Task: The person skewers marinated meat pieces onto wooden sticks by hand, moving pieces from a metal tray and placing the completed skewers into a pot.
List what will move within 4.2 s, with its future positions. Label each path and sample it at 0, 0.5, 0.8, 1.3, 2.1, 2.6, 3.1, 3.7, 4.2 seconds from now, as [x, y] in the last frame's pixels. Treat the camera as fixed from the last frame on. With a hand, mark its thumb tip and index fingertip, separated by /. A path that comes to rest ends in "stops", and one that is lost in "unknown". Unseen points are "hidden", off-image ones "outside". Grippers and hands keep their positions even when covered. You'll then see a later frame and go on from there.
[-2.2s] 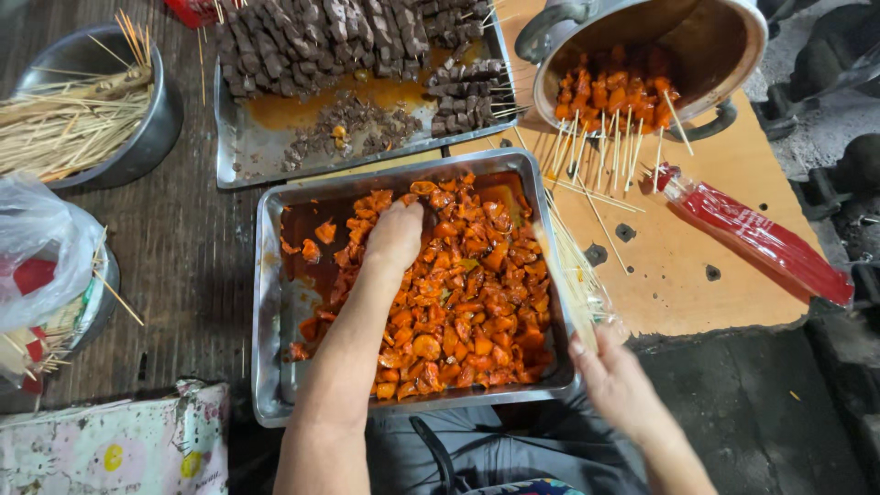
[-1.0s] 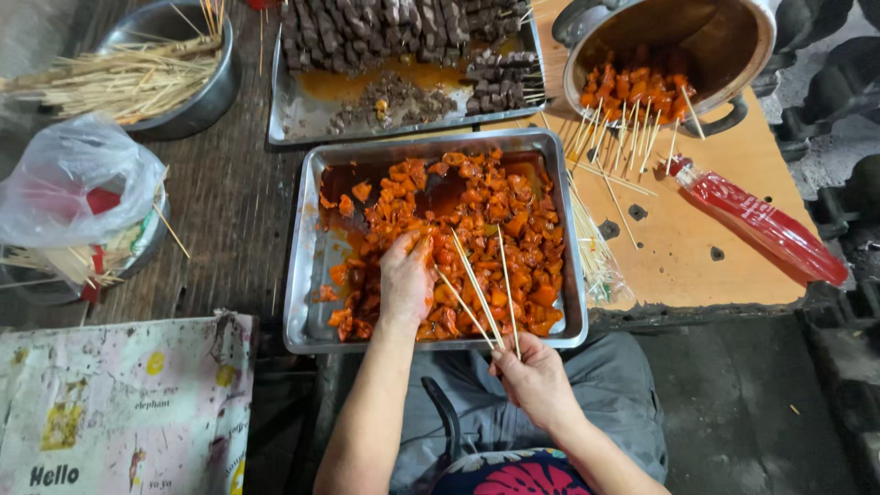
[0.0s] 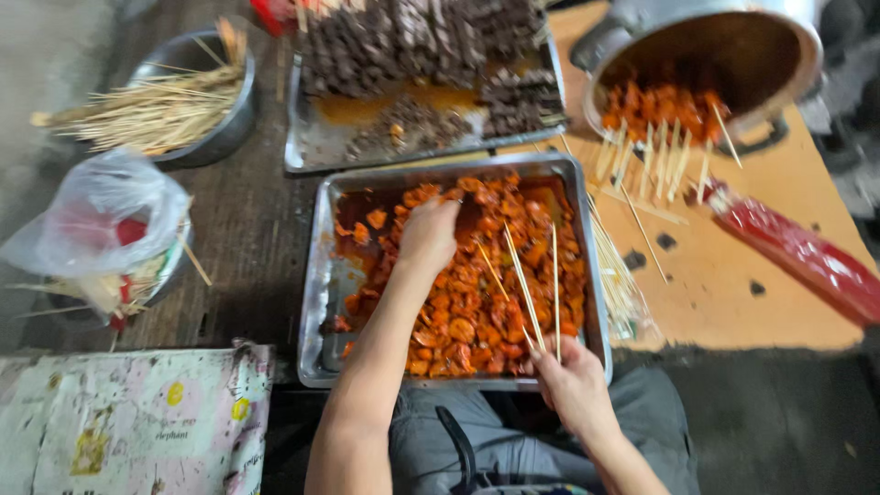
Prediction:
bunch of wooden skewers: [539, 296] [528, 295] [507, 301] [501, 325] [531, 317] [552, 307] [531, 310] [519, 328] [509, 325]
wooden skewer with orange meat: [502, 289] [494, 293] [475, 304] [475, 331] [499, 316] [522, 304] [504, 307] [493, 326] [482, 330]
left hand: [444, 220]/[452, 203] [442, 233]/[442, 213] [416, 237]/[419, 224] [418, 262]/[421, 248] [438, 283]/[436, 264] [399, 217]/[404, 202] [422, 243]/[425, 228] [440, 259]/[447, 248] [470, 299]/[480, 285]
right hand: [536, 347]/[534, 358] [529, 349]/[527, 357] [515, 357]/[510, 362] [515, 379]/[513, 382] [532, 372]/[530, 382] [552, 361]/[549, 369] [536, 363]/[534, 369] [530, 384]/[526, 386] [517, 386]/[515, 392]

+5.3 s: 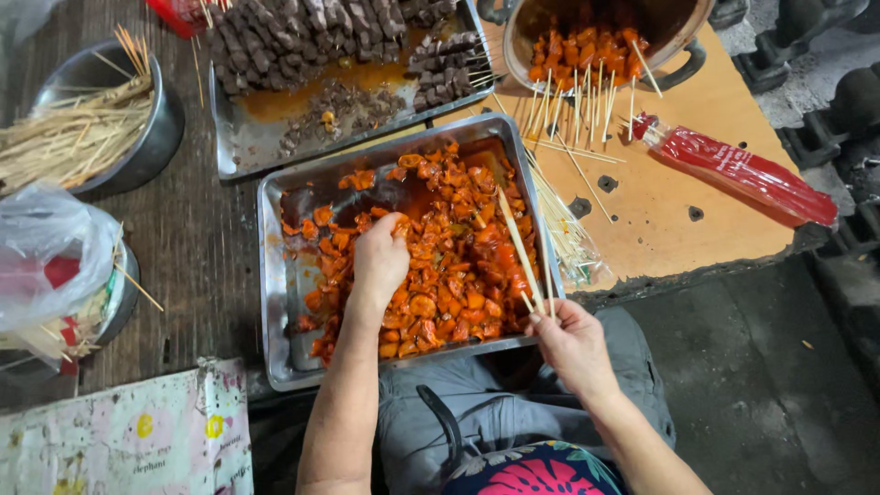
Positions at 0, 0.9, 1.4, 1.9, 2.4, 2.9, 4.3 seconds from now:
bunch of wooden skewers: [531, 261] [535, 265] [553, 259] [548, 259] [545, 260] [548, 256] [483, 286]
wooden skewer with orange meat: [506, 261] [509, 267] [526, 260] [523, 257] [518, 259] [522, 259] [458, 294]
left hand: [398, 234]/[398, 212] [404, 229]/[401, 207] [434, 212]/[439, 204] [456, 202]/[468, 185] [440, 204]/[445, 188] [454, 208]/[454, 204] [415, 235]/[417, 223]
right hand: [536, 315]/[533, 319] [542, 318]/[540, 319] [557, 314]/[554, 319] [554, 316]/[550, 320] [550, 313]/[547, 315] [553, 312]/[552, 317] [496, 343]/[495, 353]

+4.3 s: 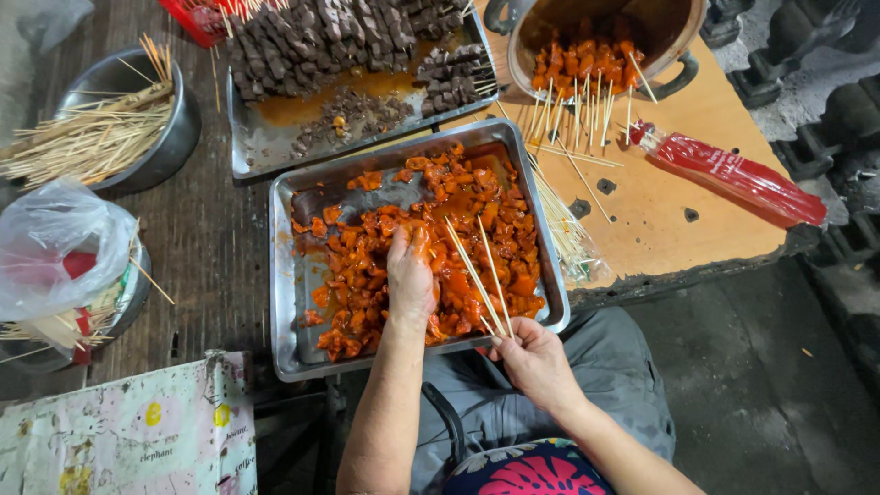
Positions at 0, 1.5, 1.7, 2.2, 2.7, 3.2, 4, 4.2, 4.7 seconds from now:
bunch of wooden skewers: [485, 282] [583, 171] [567, 223] [530, 261] [551, 276] [542, 286] [492, 301] [490, 304] [480, 299]
wooden skewer with orange meat: hidden hidden hidden [522, 261] [537, 273] [529, 286] [477, 308] [476, 310] [470, 311]
left hand: [421, 231]/[423, 220] [420, 175]/[429, 159] [433, 189]/[437, 186] [409, 219]/[415, 202] [455, 260]/[457, 237] [491, 299]/[493, 297] [425, 239]/[427, 233] [425, 242]/[426, 233] [432, 249]/[441, 237]
right hand: [497, 337]/[496, 347] [579, 214]/[570, 218] [574, 276]/[565, 268] [553, 318]/[544, 313] [565, 327]/[560, 327] [559, 341]/[554, 339] [515, 359]/[513, 358] [515, 360]/[512, 360] [502, 356]/[499, 354]

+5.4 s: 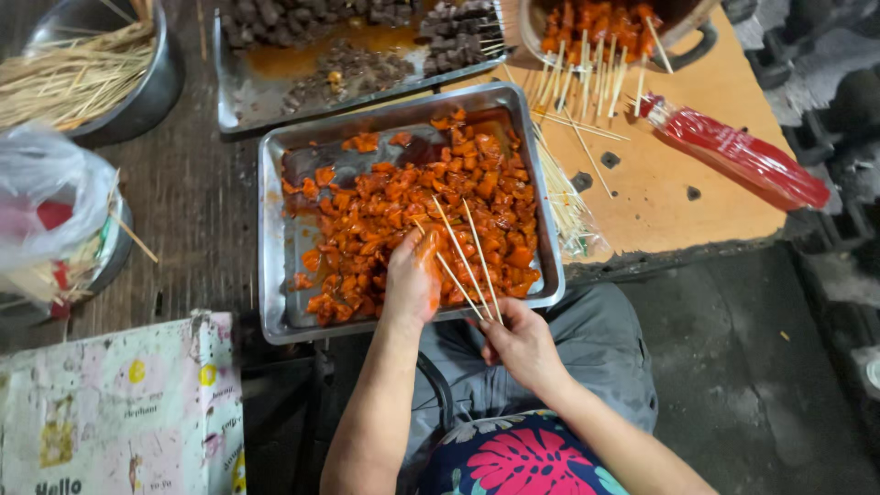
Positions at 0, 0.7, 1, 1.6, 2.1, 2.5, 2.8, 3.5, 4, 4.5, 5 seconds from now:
bunch of wooden skewers: [470, 267] [516, 246] [508, 253] [483, 268] [472, 261] [491, 246] [520, 241] [470, 276] [462, 270] [450, 269] [497, 239]
wooden skewer with orange meat: [451, 274] [496, 251] [489, 259] [464, 279] [455, 279] [461, 249] [493, 246] [442, 285] [441, 283] [426, 283] [464, 247]
left hand: [431, 234]/[439, 225] [426, 267]/[436, 251] [442, 263]/[444, 259] [400, 201]/[408, 197] [410, 216]/[419, 208] [410, 235]/[410, 215] [393, 259]/[397, 253] [380, 216]/[389, 206] [384, 220]/[395, 203] [380, 234]/[390, 227] [316, 251]/[304, 228]
right hand: [485, 320]/[482, 319] [524, 304]/[525, 305] [519, 310]/[520, 311] [502, 327]/[503, 325] [484, 319]/[484, 320] [495, 303]/[495, 306] [522, 300]/[523, 302] [488, 333]/[490, 332] [480, 327]/[482, 326] [464, 324]/[465, 323] [504, 304]/[502, 306]

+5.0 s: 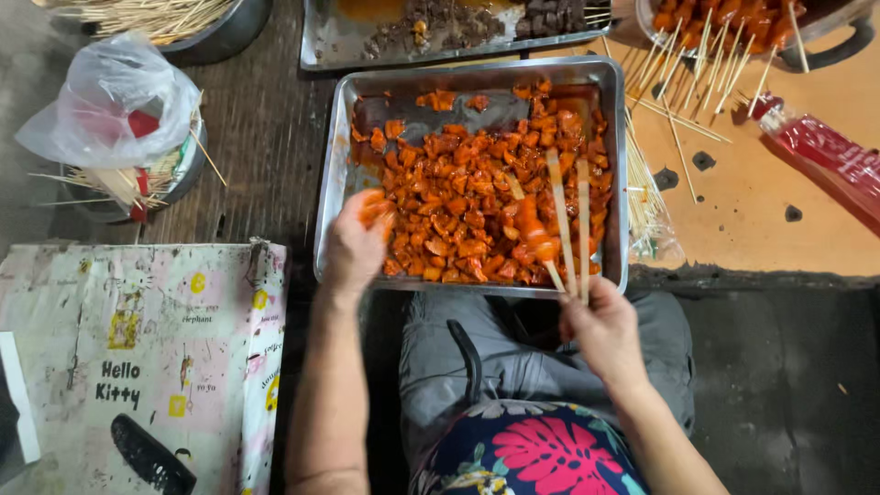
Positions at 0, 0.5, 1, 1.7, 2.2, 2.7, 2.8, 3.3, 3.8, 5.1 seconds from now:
bunch of wooden skewers: [572, 231] [605, 231] [601, 237] [538, 263] [535, 268] [523, 264] [521, 265] [507, 264] [500, 256] [612, 217]
wooden skewer with orange meat: [535, 234] [568, 232] [565, 234] [510, 269] [507, 275] [492, 270] [489, 270] [481, 266] [474, 259] [561, 203]
left hand: [387, 213]/[378, 188] [471, 229]/[483, 203] [475, 250]/[489, 230] [455, 204]/[464, 203] [458, 208]/[464, 204] [453, 204]/[459, 197] [452, 203]/[457, 197] [459, 206]/[464, 194] [455, 201]/[464, 191] [460, 221]/[447, 205]
right hand: [566, 300]/[565, 301] [590, 293]/[592, 293] [591, 295]/[593, 296] [551, 326]/[554, 327] [550, 330]/[552, 329] [529, 327]/[533, 325] [525, 328]/[528, 326] [503, 327]/[511, 327] [498, 319]/[504, 319] [589, 272]/[594, 268]

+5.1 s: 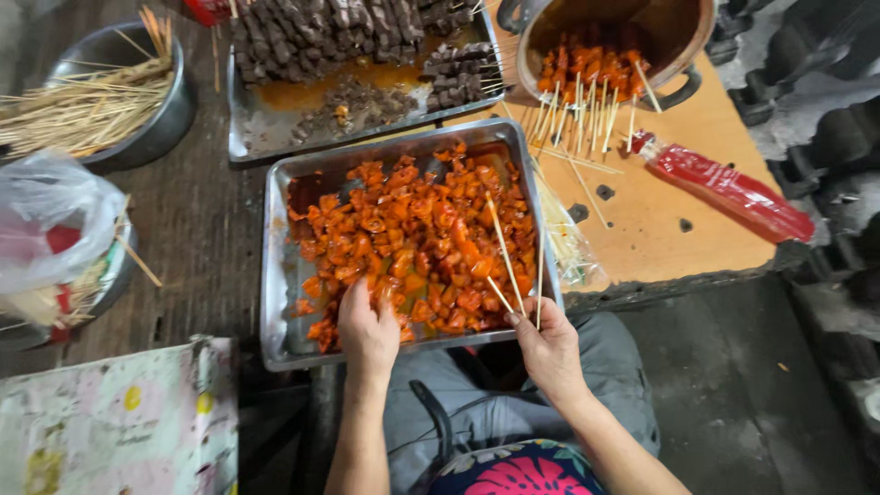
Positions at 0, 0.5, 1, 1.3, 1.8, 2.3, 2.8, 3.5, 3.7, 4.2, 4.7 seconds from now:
bunch of wooden skewers: [521, 264] [649, 48] [647, 78] [570, 190] [500, 226] [447, 239] [455, 289] [455, 308] [460, 301] [458, 315] [456, 287]
wooden skewer with orange meat: [474, 258] [604, 47] hidden hidden hidden hidden hidden hidden hidden hidden hidden
left hand: [385, 293]/[370, 280] [396, 304]/[380, 287] [379, 282]/[365, 268] [369, 210]/[370, 190] [384, 204]/[389, 192] [382, 259]/[380, 246] [385, 241]/[392, 234] [405, 264]/[407, 257] [414, 270]/[418, 276] [390, 262]/[401, 264] [445, 287]/[454, 287]
right hand: [513, 317]/[516, 313] [604, 107]/[608, 106] [619, 118]/[611, 114] [552, 239]/[563, 249] [513, 278]/[503, 282] [468, 288]/[466, 295] [492, 336]/[489, 344] [483, 354]/[478, 360] [480, 347]/[473, 351] [485, 361]/[478, 362] [481, 342]/[475, 343]

